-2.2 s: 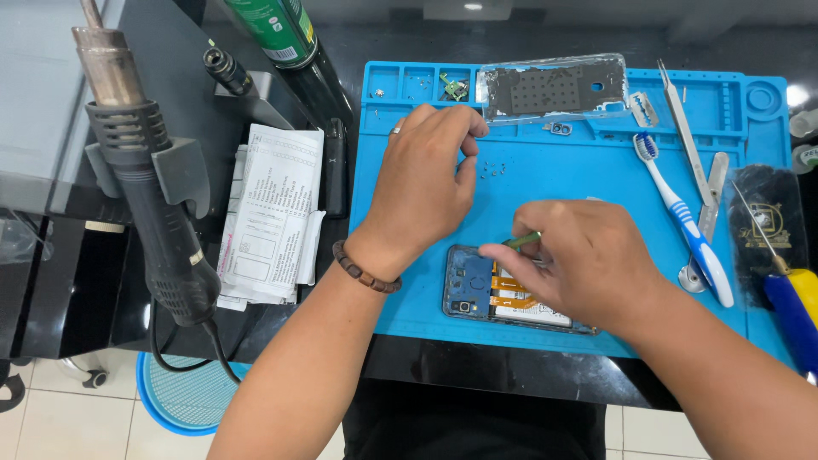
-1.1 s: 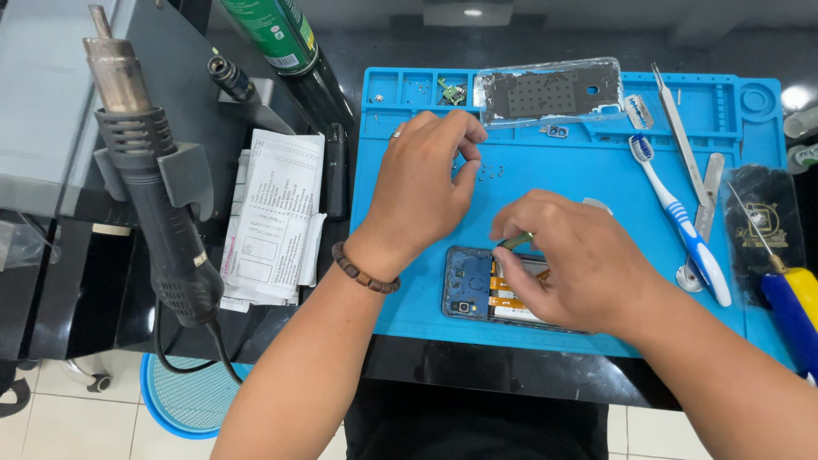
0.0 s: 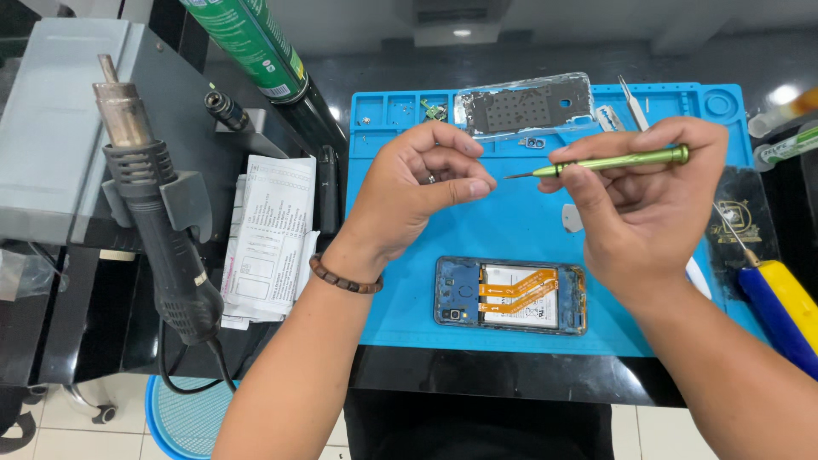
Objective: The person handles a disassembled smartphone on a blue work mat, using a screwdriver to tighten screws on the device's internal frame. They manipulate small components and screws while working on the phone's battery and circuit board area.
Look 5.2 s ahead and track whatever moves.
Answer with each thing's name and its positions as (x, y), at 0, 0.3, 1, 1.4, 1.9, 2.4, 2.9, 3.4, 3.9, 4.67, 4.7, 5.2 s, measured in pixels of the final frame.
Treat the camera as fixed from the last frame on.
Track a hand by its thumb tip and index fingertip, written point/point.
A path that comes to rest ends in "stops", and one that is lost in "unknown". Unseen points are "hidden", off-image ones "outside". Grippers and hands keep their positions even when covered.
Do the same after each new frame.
green precision screwdriver: (603, 162) (592, 171) (576, 181) (568, 200) (552, 195) (583, 172) (597, 169) (592, 173) (578, 177) (573, 166) (572, 167) (562, 174)
left hand: (487, 184)/(477, 156) (491, 189)/(481, 159) (489, 186)/(479, 159) (441, 143)/(447, 135) (452, 203)/(445, 206) (474, 196)/(475, 200) (492, 190)/(486, 149) (493, 193)/(480, 158) (490, 189)/(469, 163) (489, 187)/(484, 160) (489, 187)/(485, 162) (491, 212)/(495, 177)
right hand: (572, 166)/(642, 147) (560, 181)/(625, 159) (539, 194)/(603, 177) (533, 216)/(590, 182) (521, 206)/(563, 175) (550, 177)/(610, 152) (569, 176)/(633, 149) (561, 183)/(627, 152) (540, 187)/(607, 165) (541, 173)/(596, 150) (540, 174)/(595, 150) (527, 182)/(580, 153)

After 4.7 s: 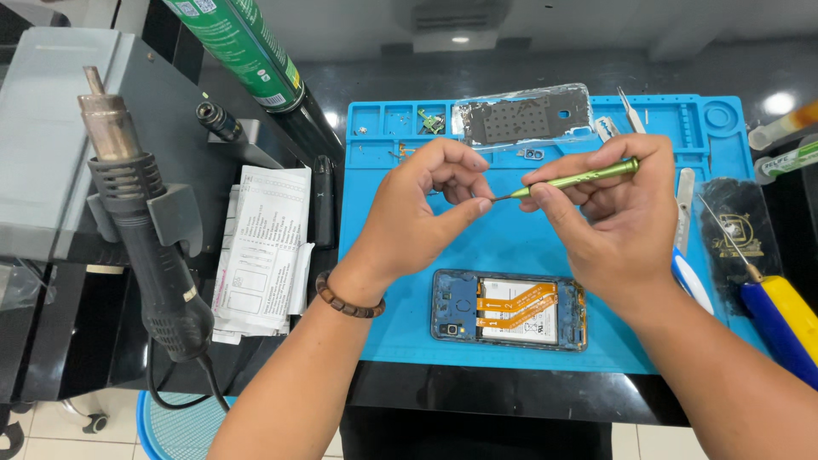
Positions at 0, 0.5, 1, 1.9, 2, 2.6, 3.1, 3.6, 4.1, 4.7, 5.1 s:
green precision screwdriver: (573, 180) (562, 187) (565, 189) (558, 186) (563, 182) (600, 301) (586, 344) (520, 307) (501, 306) stops
opened blue smartphone: (509, 309) (509, 309) (509, 309) (509, 309) (509, 309) (509, 309) (509, 309) (509, 309) (495, 312) (491, 312) (487, 312)
left hand: (487, 200)/(483, 174) (489, 224)/(494, 189) (462, 203)/(471, 195) (498, 252)/(496, 258) (496, 230)/(492, 241) (479, 325)/(464, 294) (477, 344)/(462, 317) (478, 325)/(475, 283) (475, 335)/(467, 293) (468, 332)/(463, 296) (470, 334)/(465, 299)
right hand: (539, 186)/(596, 163) (526, 195)/(580, 165) (530, 193)/(580, 164) (541, 189)/(559, 163) (546, 186)/(564, 160) (571, 315)/(628, 286) (567, 356)/(624, 341) (499, 327)/(509, 298) (484, 326)/(486, 302) (488, 333)/(474, 315) (482, 331)/(477, 308)

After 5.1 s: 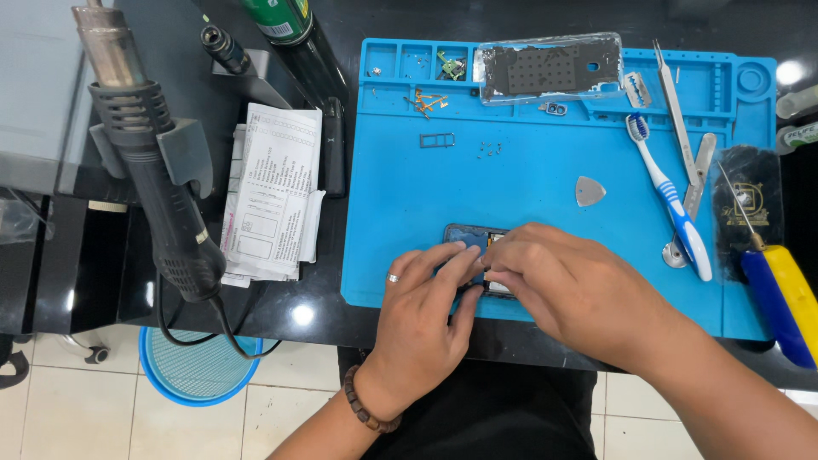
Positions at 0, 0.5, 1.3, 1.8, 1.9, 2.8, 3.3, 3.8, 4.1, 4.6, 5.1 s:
green precision screwdriver: (510, 263) (509, 265) hidden hidden hidden hidden (526, 215) (520, 212) (519, 213) (521, 209) hidden
opened blue smartphone: (496, 266) (496, 264) (505, 250) (521, 222) (529, 195) stops
left hand: (480, 286)/(478, 252) (477, 290)/(480, 250) (490, 283)/(511, 220) (497, 246)/(529, 164) (479, 167)/(517, 118) (472, 156)/(466, 163) (477, 151)/(466, 162) (489, 141)/(502, 131) (504, 139)/(519, 116) (501, 143)/(527, 127) (518, 141)/(525, 126)
right hand: (494, 283)/(491, 261) (501, 278)/(511, 270) (494, 262)/(524, 270) (517, 225)/(525, 218) (504, 219)/(531, 212) (500, 223)/(515, 197) (494, 220)/(523, 209) (501, 227)/(516, 198) (501, 227)/(515, 201) (492, 219)/(523, 200) (509, 216)/(516, 211)

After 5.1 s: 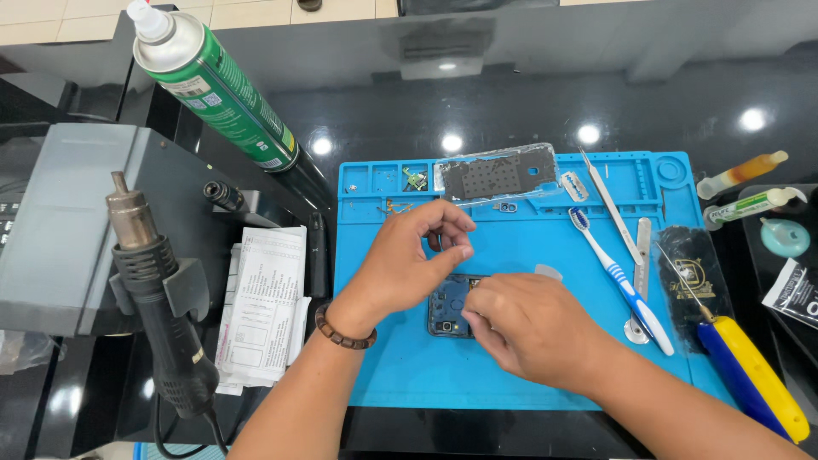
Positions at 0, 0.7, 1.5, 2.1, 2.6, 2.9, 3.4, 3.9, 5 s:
green precision screwdriver: hidden hidden (479, 303) (482, 308) (566, 238) (561, 242) (566, 252) (571, 260) (585, 267)
left hand: (469, 246)/(473, 234) (464, 247)/(471, 236) (461, 249)/(469, 238) (462, 249)/(471, 237) (471, 238)/(466, 214) (477, 244)/(471, 218) (507, 264)/(506, 238) (536, 307)/(555, 255) (549, 329)/(567, 252)
right hand: (470, 313)/(473, 310) (467, 314)/(472, 311) (466, 313)/(461, 292) (476, 318)/(473, 305) (547, 241)/(597, 228) (541, 248)/(590, 231) (539, 266)/(569, 242) (562, 273)/(573, 259) (579, 279)/(590, 268)

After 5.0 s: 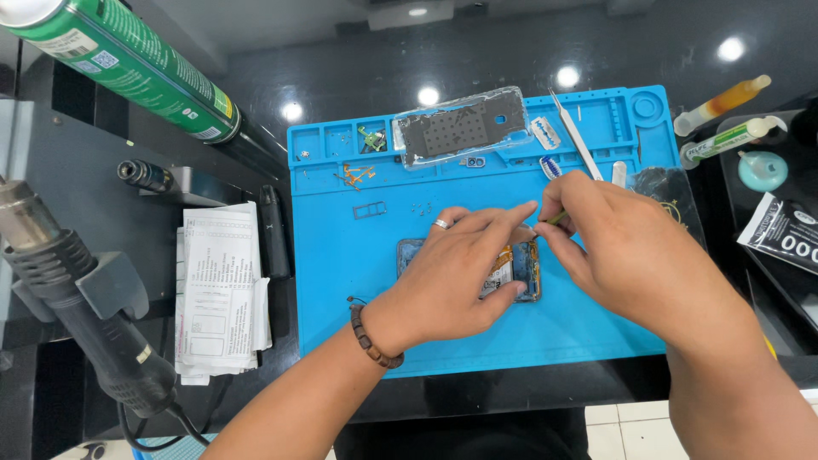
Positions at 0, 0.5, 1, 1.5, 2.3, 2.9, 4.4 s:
left hand: (520, 289)/(535, 206) (518, 292)/(533, 210) (422, 203)/(433, 184) (418, 208)/(424, 208) (423, 210)/(423, 215) (419, 209)/(419, 211) (448, 209)/(444, 219)
right hand: (549, 235)/(560, 221) (535, 243)/(569, 226) (550, 233)/(562, 225) (531, 228)/(567, 223) (520, 239)/(569, 217) (529, 227)/(568, 220) (539, 245)/(548, 206)

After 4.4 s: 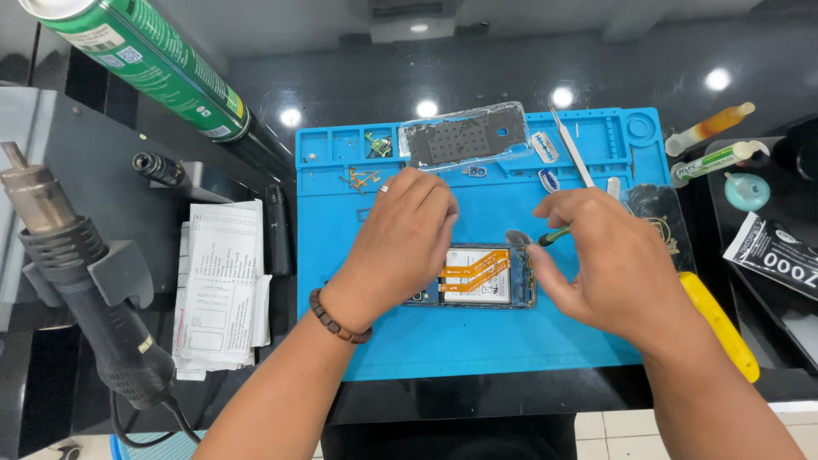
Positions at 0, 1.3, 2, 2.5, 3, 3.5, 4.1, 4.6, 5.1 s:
green precision screwdriver: (553, 236) (561, 232) (581, 235) (565, 244) (589, 238) (586, 238) (555, 252) (548, 257) (545, 261)
left hand: (451, 214)/(447, 223) (478, 248)/(493, 237) (491, 240)/(479, 219) (492, 238)/(477, 220) (495, 239)/(488, 229) (495, 241)/(487, 234) (513, 286)/(532, 244) (512, 287)/(528, 242) (489, 258)/(509, 224)
right hand: (536, 252)/(546, 215) (536, 240)/(564, 219) (549, 251)/(611, 235) (543, 260)/(602, 258) (558, 252)/(621, 236) (555, 251)/(615, 236) (542, 264)/(551, 248) (537, 270)/(542, 253) (518, 277)/(546, 254)

